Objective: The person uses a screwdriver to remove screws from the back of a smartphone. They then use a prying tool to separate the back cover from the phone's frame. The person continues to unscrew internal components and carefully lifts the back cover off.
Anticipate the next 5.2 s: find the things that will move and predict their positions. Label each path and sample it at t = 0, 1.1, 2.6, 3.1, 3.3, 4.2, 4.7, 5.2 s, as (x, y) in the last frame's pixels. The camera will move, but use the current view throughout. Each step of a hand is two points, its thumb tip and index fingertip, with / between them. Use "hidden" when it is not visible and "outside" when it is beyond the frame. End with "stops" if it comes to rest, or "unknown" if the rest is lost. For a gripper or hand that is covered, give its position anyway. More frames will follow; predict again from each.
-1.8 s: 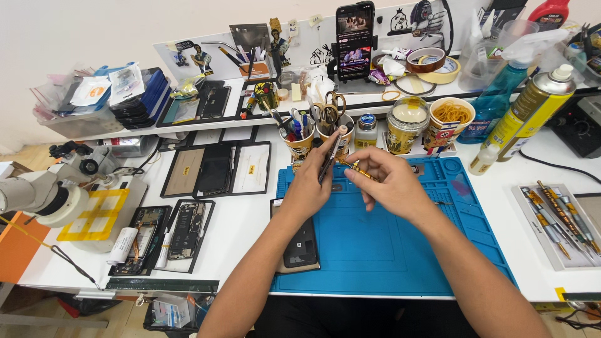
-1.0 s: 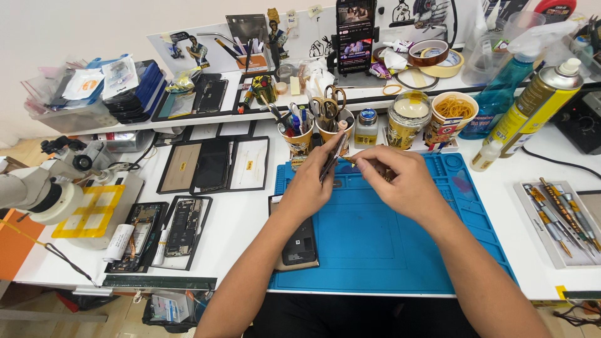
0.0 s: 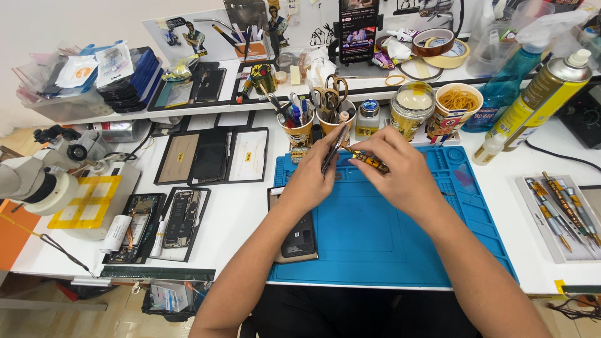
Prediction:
right hand: (359, 158)/(354, 146) (359, 159)/(354, 154) (357, 163)/(356, 162) (359, 158)/(356, 165) (356, 162)/(355, 160) (356, 163)/(353, 161) (359, 160)/(355, 166) (358, 159)/(353, 166)

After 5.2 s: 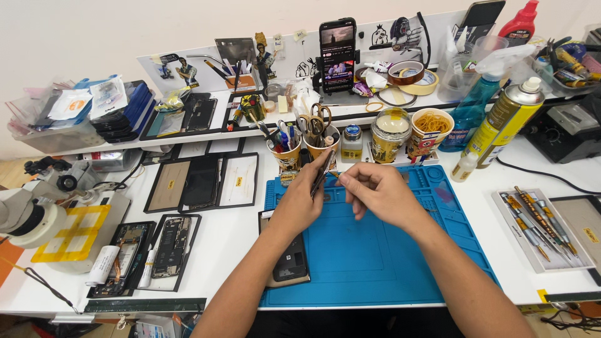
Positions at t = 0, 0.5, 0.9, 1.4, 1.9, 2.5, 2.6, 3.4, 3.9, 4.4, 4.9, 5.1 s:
black smartphone with exposed back: (321, 175) (320, 175) (310, 171) (269, 164) (270, 168) (284, 172) (285, 172) (303, 184) (309, 187) stops
left hand: (320, 184)/(330, 147) (319, 184)/(330, 147) (315, 180)/(318, 146) (279, 156)/(281, 149) (281, 162)/(280, 157) (294, 169)/(264, 134) (294, 168)/(264, 134) (324, 171)/(322, 160) (329, 179)/(326, 165) (329, 178)/(328, 171) stops
right hand: (343, 181)/(338, 187) (341, 183)/(338, 187) (343, 179)/(340, 175) (303, 230)/(291, 222) (302, 226)/(294, 228) (311, 227)/(293, 226) (311, 227)/(293, 226) (348, 181)/(336, 178) stops

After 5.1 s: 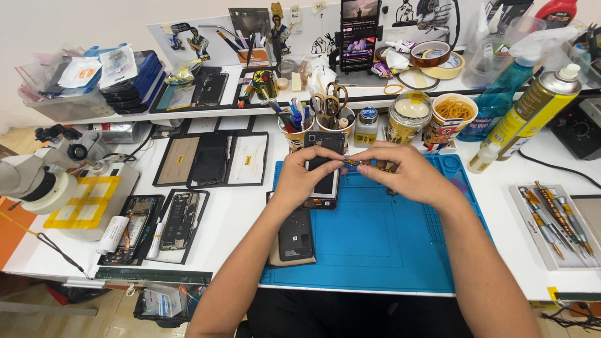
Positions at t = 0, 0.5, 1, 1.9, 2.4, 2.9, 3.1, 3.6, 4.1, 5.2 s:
black smartphone with exposed back: (323, 170) (323, 170) (323, 170) (312, 163) (315, 172) (317, 174) (313, 168) (312, 169) (312, 167) (325, 168)
gold and black precision screwdriver: (375, 164) (375, 165) (373, 166) (375, 154) (358, 166) (361, 163) (367, 166) (364, 168) (390, 176) (381, 148)
left hand: (342, 161)/(342, 154) (343, 163)/(342, 156) (344, 165)/(346, 154) (325, 148)/(310, 119) (314, 148)/(324, 122) (326, 161)/(331, 126) (335, 159)/(319, 121) (332, 159)/(320, 125) (332, 159)/(321, 128) (348, 172)/(349, 142)
right hand: (358, 166)/(350, 161) (358, 166)/(351, 163) (358, 167)/(350, 163) (365, 156)/(356, 142) (349, 166)/(335, 151) (352, 162)/(340, 145) (351, 164)/(339, 144) (349, 166)/(337, 147) (378, 150)/(361, 146) (360, 157)/(353, 156)

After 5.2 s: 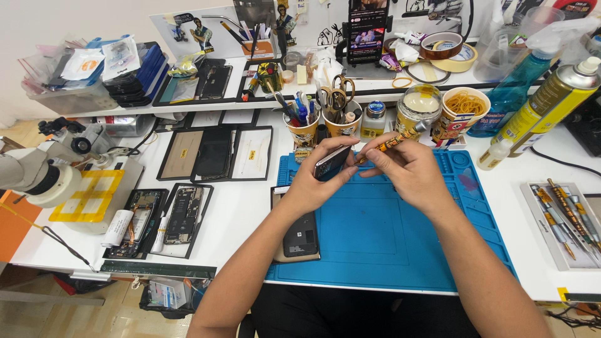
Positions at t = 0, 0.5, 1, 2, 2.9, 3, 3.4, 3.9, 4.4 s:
black smartphone with exposed back: (332, 163) (332, 164) (333, 164) (317, 169) (322, 171) stops
gold and black precision screwdriver: (390, 143) (391, 143) (391, 144) (412, 148) (374, 163) stops
left hand: (355, 168)/(357, 137) (354, 168)/(356, 137) (354, 169)/(357, 138) (280, 130)/(331, 118) (297, 133)/(343, 123) (299, 133)/(344, 124) (303, 135)/(346, 125) (307, 139)/(347, 128) (313, 141)/(346, 129)
right hand: (368, 152)/(361, 151) (366, 155)/(358, 155) (366, 157)/(358, 156) (388, 143)/(380, 124) (363, 158)/(351, 143) stops

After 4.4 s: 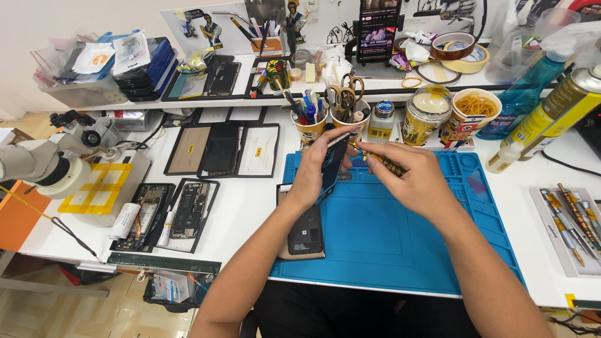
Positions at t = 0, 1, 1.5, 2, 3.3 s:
black smartphone with exposed back: (332, 168) (337, 156) (341, 150) stops
left hand: (322, 138)/(355, 127) (329, 144)/(354, 127) (332, 149)/(356, 128) (335, 154)/(358, 130) (338, 159)/(357, 131)
right hand: (369, 155)/(357, 143) (368, 156)/(360, 144) (369, 160)/(367, 147) (372, 153)/(365, 162) (366, 165)/(361, 155)

